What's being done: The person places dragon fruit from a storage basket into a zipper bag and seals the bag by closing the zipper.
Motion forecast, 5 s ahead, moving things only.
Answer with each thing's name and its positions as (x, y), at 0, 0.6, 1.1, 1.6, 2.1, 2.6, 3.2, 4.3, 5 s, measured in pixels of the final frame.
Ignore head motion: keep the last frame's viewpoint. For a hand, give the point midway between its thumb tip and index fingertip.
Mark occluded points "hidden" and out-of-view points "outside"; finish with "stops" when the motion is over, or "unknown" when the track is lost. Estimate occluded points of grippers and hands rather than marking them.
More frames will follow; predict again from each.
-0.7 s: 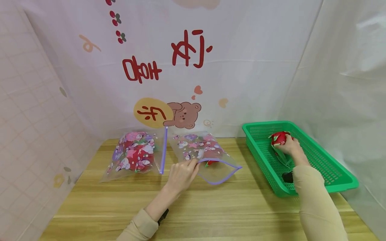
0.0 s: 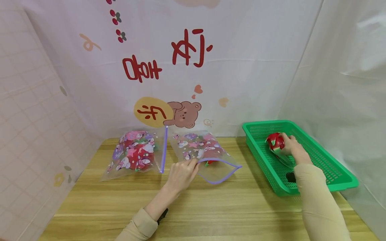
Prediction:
red dragon fruit: (277, 144) (275, 144) (274, 144) (273, 145) (267, 133) (257, 127) (232, 149) (215, 179) (214, 173)
right hand: (282, 144) (278, 143) (275, 145) (275, 144) (270, 135) (261, 131) (238, 156) (220, 189) (215, 180)

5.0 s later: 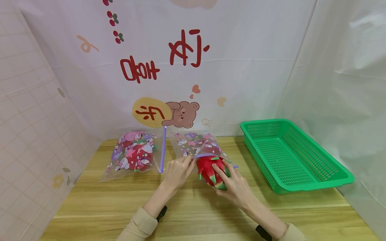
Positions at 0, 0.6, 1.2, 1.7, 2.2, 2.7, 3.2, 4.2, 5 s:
red dragon fruit: (212, 171) (209, 169) (206, 169) (205, 168) (202, 167) (201, 166) (199, 164) (195, 163) (187, 156)
left hand: (194, 162) (195, 164) (195, 164) (194, 165) (192, 168) (186, 177) (188, 177) (182, 175) (184, 171)
right hand: (214, 178) (209, 175) (205, 174) (201, 173) (199, 171) (201, 177) (196, 176) (201, 175) (193, 167)

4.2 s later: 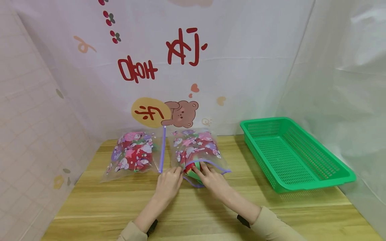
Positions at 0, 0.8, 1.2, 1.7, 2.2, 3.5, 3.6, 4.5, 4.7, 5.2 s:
red dragon fruit: (194, 163) (187, 156) (188, 155) (186, 153) (182, 151) stops
left hand: (182, 174) (183, 171) (183, 168) (181, 169) (180, 168) (177, 173) (176, 173) (170, 177) stops
right hand: (201, 174) (193, 167) (193, 169) (190, 165) (187, 160) (217, 160) (218, 160) (229, 163) (230, 165) (186, 177)

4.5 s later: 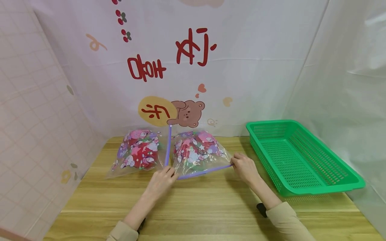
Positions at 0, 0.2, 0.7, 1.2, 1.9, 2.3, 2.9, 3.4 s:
right hand: (234, 165) (235, 166) (191, 176) (178, 177) (198, 172) (201, 172) (204, 170) (232, 162)

